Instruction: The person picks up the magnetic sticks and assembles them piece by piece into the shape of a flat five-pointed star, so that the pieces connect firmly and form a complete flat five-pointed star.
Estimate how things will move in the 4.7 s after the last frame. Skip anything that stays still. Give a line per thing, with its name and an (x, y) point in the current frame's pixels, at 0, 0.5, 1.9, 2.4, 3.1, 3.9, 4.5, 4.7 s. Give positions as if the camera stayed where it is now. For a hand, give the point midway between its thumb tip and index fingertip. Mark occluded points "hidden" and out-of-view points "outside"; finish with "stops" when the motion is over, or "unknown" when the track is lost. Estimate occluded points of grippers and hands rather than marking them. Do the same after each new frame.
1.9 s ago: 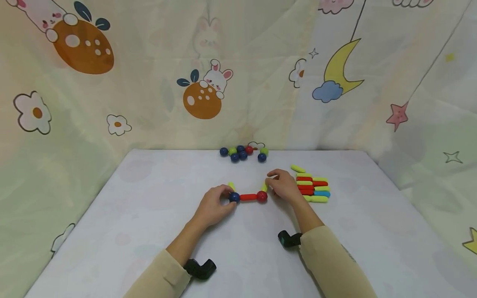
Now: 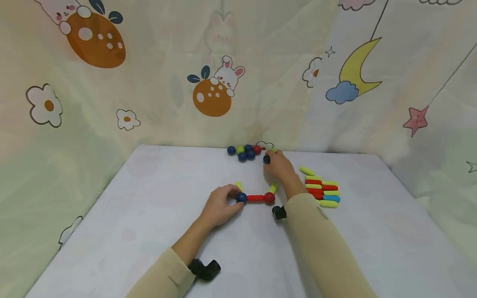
dark blue magnetic ball: (267, 159) (267, 162) (281, 174) (278, 179) stops
left hand: (243, 200) (243, 200) (244, 201) (244, 201) (244, 200) (275, 194) stops
right hand: (268, 160) (267, 165) (277, 175) stops

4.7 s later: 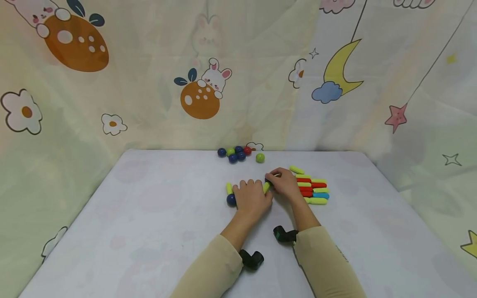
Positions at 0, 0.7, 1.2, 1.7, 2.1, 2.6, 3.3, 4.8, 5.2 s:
yellow-green magnetic stick: (297, 170) (297, 170) (297, 170) (297, 170) (294, 167) (291, 165) (266, 164) (256, 173) (256, 174)
left hand: (266, 193) (246, 183) (223, 188) (227, 192) stops
right hand: (271, 176) (270, 176) (270, 176) (287, 164) (297, 166) (293, 165) (269, 165) (258, 175) (260, 172)

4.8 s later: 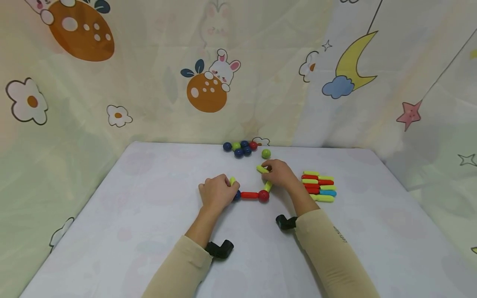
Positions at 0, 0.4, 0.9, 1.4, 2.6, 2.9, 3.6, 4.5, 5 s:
green magnetic ball: (266, 154) (266, 154) (266, 154) (265, 157) (233, 169) stops
left hand: (233, 188) (233, 188) (233, 188) (233, 187) (233, 186) (233, 186) (232, 184) (229, 172) (232, 170)
right hand: (264, 171) (266, 168) (268, 153) (265, 158) (231, 168) (229, 171) (248, 158) (271, 163) (307, 167)

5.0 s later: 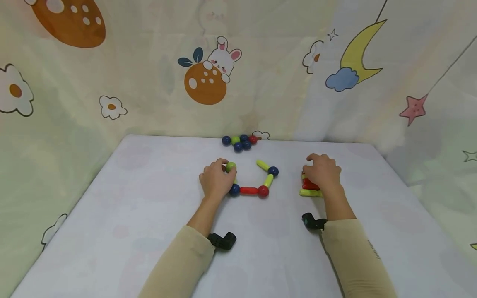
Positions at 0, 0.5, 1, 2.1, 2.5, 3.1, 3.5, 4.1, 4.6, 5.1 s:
yellow-green magnetic stick: (308, 168) (304, 167) (299, 165) (273, 156) (252, 158) (242, 165) stops
right hand: (309, 163) (305, 167) (300, 166) (272, 157) (251, 161) (243, 166) (248, 163) (253, 153) (247, 149) (250, 152)

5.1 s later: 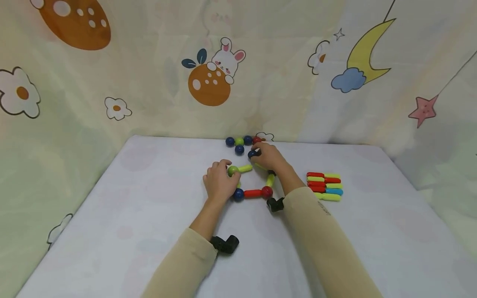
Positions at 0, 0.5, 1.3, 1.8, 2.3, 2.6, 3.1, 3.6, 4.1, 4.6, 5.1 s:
yellow-green magnetic stick: (245, 169) (244, 168) (240, 165) (241, 166) (241, 165) (240, 166) (240, 170) (234, 172) stops
dark blue magnetic ball: (253, 154) (251, 156) (250, 160) (250, 160) (250, 160) (250, 160) (250, 163) (241, 164) stops
right hand: (253, 154) (251, 156) (258, 162) (262, 165) (260, 163) (266, 166) (270, 170) (271, 166) (278, 165) (311, 165) (312, 172)

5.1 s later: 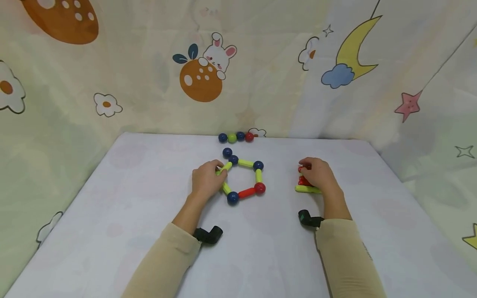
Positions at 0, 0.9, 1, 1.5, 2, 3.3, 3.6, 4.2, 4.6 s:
red magnetic stick: (303, 170) (300, 166) (300, 164) (301, 156) (291, 161) (271, 169) (271, 169) hidden hidden
right hand: (303, 167) (300, 167) (299, 165) (299, 157) (287, 162) (269, 170) (269, 169) (258, 158) (258, 159)

